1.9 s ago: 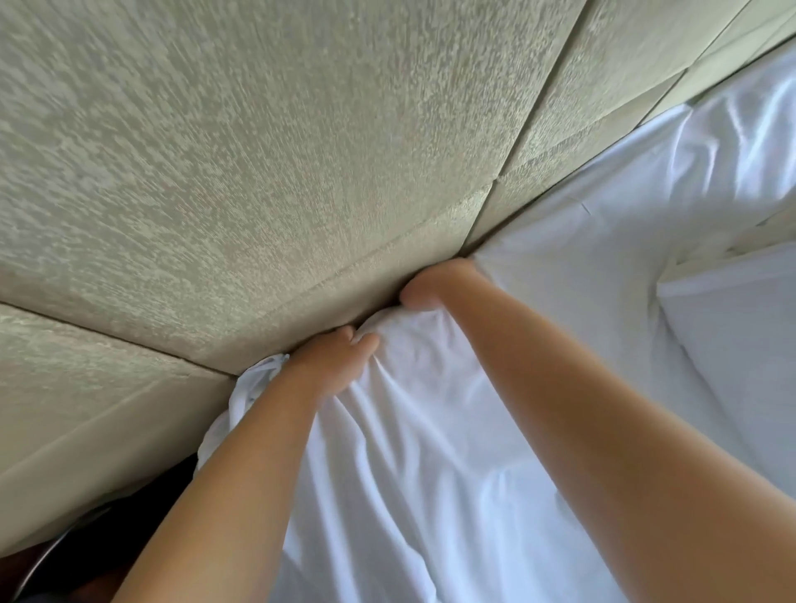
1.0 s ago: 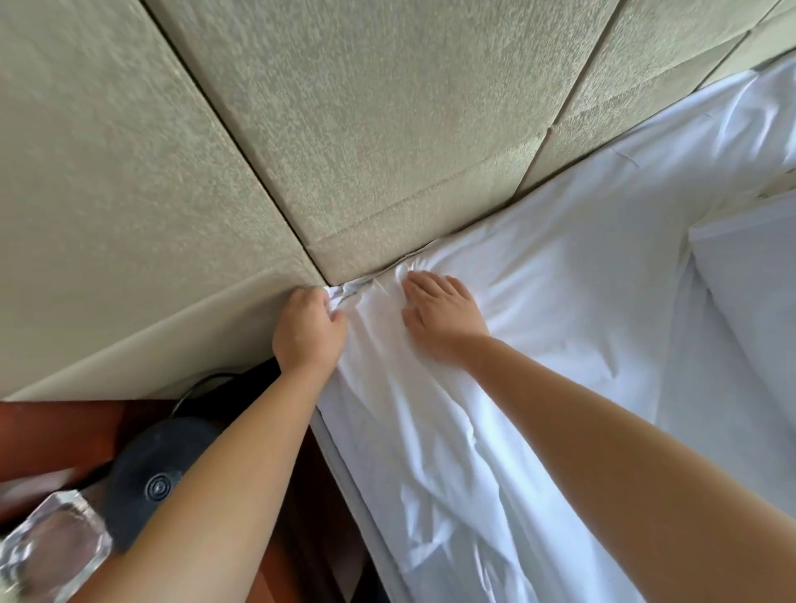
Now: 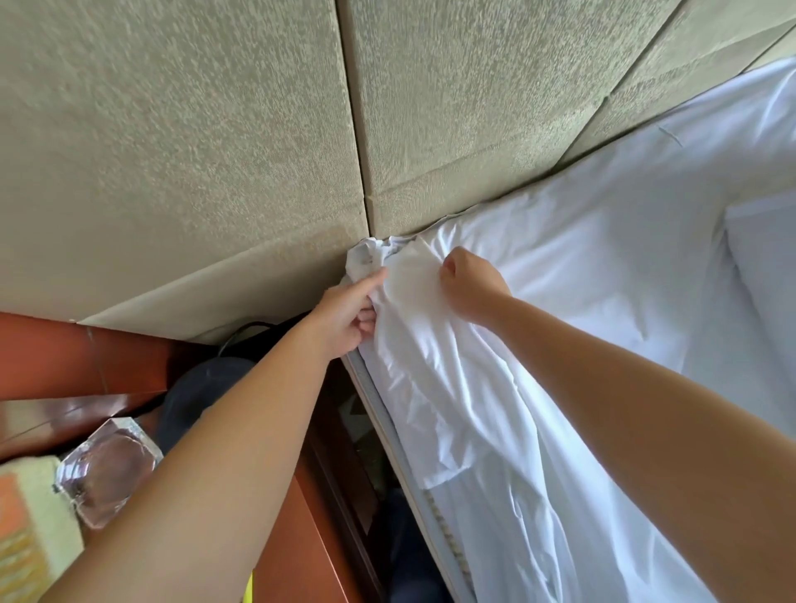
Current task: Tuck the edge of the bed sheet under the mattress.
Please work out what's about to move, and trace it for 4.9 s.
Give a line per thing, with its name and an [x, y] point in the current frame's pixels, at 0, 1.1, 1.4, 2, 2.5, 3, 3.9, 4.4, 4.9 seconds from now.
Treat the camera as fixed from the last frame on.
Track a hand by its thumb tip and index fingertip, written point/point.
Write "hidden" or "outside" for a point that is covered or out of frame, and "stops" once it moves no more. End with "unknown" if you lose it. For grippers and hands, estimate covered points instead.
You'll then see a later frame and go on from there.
white bed sheet: [585, 305] [566, 304] [566, 319] [570, 338] [574, 370] [590, 351] [563, 338] [519, 403] [500, 380]
left hand: [389, 278]/[378, 293] [343, 299]/[344, 311] [353, 366]/[351, 347] [302, 338]/[320, 297] [330, 392]/[329, 417] [356, 359]/[357, 361] [300, 390]/[300, 374] [344, 312]/[345, 303] [287, 296]/[295, 290]
right hand: [452, 261]/[448, 272] [438, 274]/[440, 285] [411, 303]/[427, 290] [451, 291]/[460, 285] [389, 425]/[400, 366] [421, 340]/[426, 345] [431, 321]/[440, 323] [427, 276]/[430, 256] [403, 256]/[403, 252]

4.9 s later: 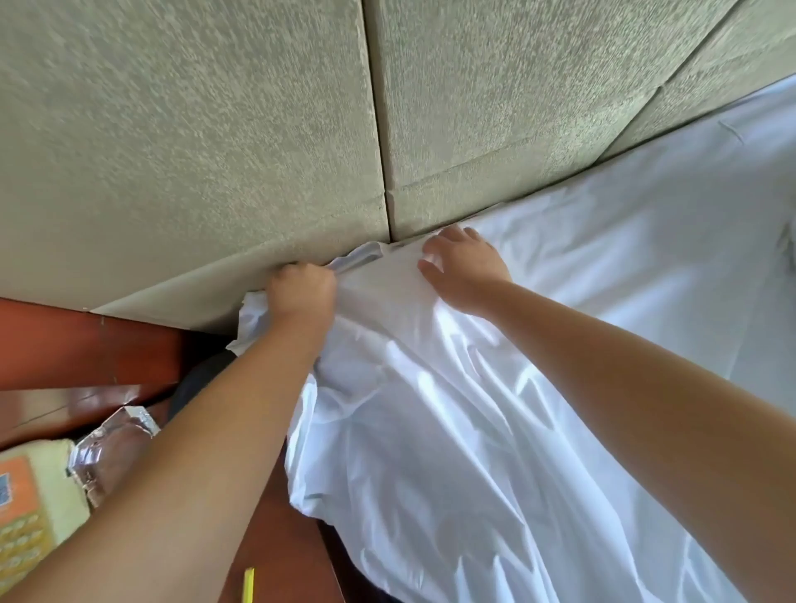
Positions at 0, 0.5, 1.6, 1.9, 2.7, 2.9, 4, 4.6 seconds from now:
white bed sheet: [522, 392] [518, 371] [528, 415] [600, 367] [571, 572] outside outside outside
left hand: [303, 290]/[311, 284] [394, 266]/[382, 255] [363, 319]/[346, 306] [404, 397]/[385, 377] [301, 453]/[303, 437] [319, 460]/[335, 445] outside outside
right hand: [425, 254]/[425, 249] [421, 245]/[418, 236] [411, 304]/[397, 266] [426, 381]/[415, 329] [491, 456]/[477, 400] [487, 492]/[470, 440] outside outside

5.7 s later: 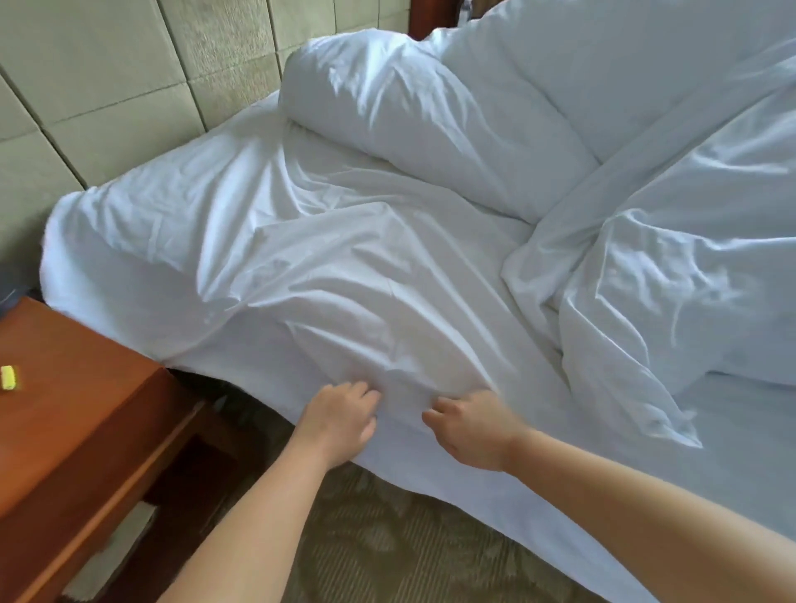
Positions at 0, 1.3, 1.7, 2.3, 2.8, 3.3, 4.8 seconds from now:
white bed sheet: [398, 323] [409, 391] [419, 415] [412, 386] [427, 396] [442, 404] [470, 425]
left hand: [373, 418]/[373, 409] [318, 474]/[329, 436] [338, 445]/[332, 413] [361, 462]/[365, 453] [382, 492]/[390, 464] [397, 501]/[412, 471] [421, 508]/[431, 477]
right hand: [450, 446]/[450, 438] [376, 516]/[382, 502] [384, 499]/[390, 497] [424, 505]/[403, 482] [479, 508]/[461, 487] [484, 519]/[470, 509] [491, 523]/[478, 491]

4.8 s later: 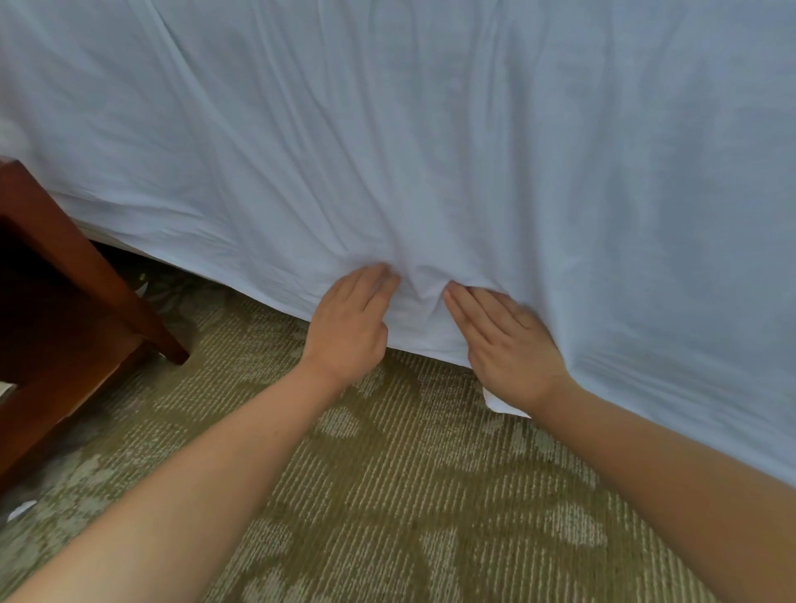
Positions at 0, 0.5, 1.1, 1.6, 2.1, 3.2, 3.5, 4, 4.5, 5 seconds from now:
white bed sheet: [435, 174] [426, 177] [434, 161] [426, 154] [426, 149] [442, 134] [438, 139] [426, 145] [432, 151] [429, 139]
left hand: [373, 319]/[388, 283] [367, 314]/[386, 269] [371, 302]/[384, 263] [376, 294]/[400, 236] [369, 329]/[390, 311] [351, 234]/[366, 223] [335, 226]/[351, 215] [370, 259]/[381, 249] [375, 247]/[379, 241] [371, 281]/[390, 257]
right hand: [482, 333]/[459, 292] [443, 308]/[435, 272] [461, 306]/[453, 298] [423, 289]/[419, 236] [452, 370]/[430, 327] [413, 315]/[417, 279] [417, 337]/[407, 300] [459, 301]/[444, 278] [424, 277]/[420, 243] [453, 363]/[429, 330]

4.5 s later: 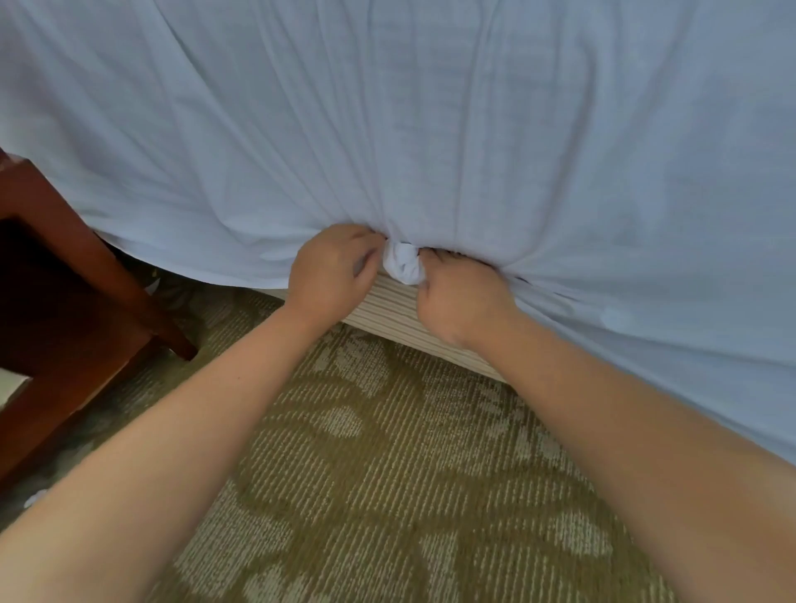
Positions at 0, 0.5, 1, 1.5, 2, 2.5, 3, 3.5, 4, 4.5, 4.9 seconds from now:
white bed sheet: [435, 149] [432, 137] [413, 149] [419, 133] [406, 115] [366, 114] [341, 103] [309, 100] [294, 94] [279, 87] [276, 92]
left hand: [375, 248]/[381, 241] [372, 281]/[392, 257] [390, 241]/[390, 243] [368, 244]/[352, 234] [343, 240]/[319, 195] [293, 223]/[275, 195] [295, 209]/[267, 174] [261, 223]/[237, 191] [237, 213]/[234, 214] [226, 185]/[207, 179] [196, 187]/[188, 188]
right hand: [425, 278]/[422, 243] [454, 367]/[430, 332] [430, 300]/[424, 277] [412, 293]/[409, 248] [373, 299]/[381, 235] [320, 292]/[324, 222] [294, 263]/[302, 209] [268, 270]/[269, 201] [259, 256]/[268, 202] [240, 241]/[252, 196] [228, 250]/[225, 194]

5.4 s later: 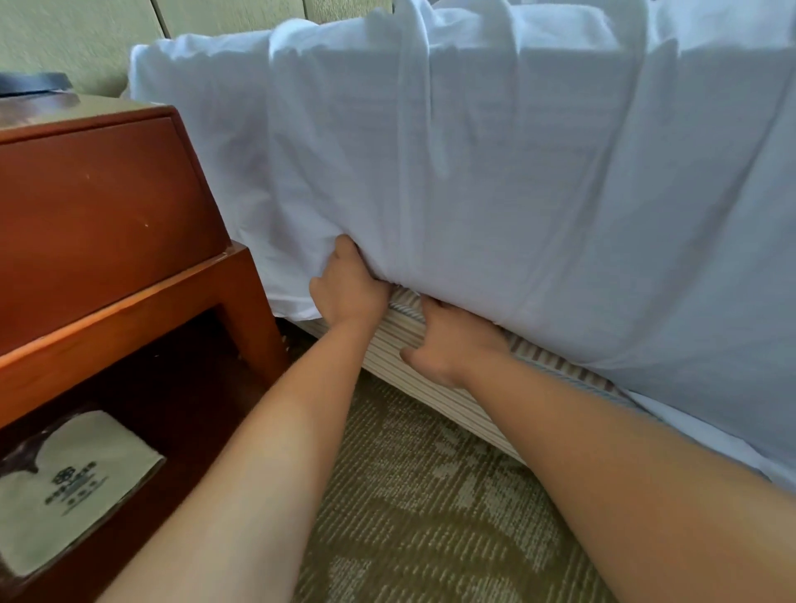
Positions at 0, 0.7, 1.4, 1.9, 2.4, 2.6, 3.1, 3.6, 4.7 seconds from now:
white bed sheet: [491, 180] [486, 176] [466, 173] [465, 174] [470, 176] [487, 179] [620, 201] [786, 248] outside
left hand: [385, 270]/[358, 251] [352, 253]/[328, 238] [324, 258]/[329, 254] [331, 267]/[333, 266] [324, 265]/[328, 266] [333, 287]/[351, 270] [427, 316]/[444, 262] [606, 416]/[620, 401] outside
right hand: [400, 348]/[416, 285] [413, 362]/[409, 305] [377, 354]/[372, 276] [362, 352]/[362, 269] [359, 353]/[362, 269] [374, 360]/[375, 274] [528, 428]/[521, 332] outside/[729, 479] outside

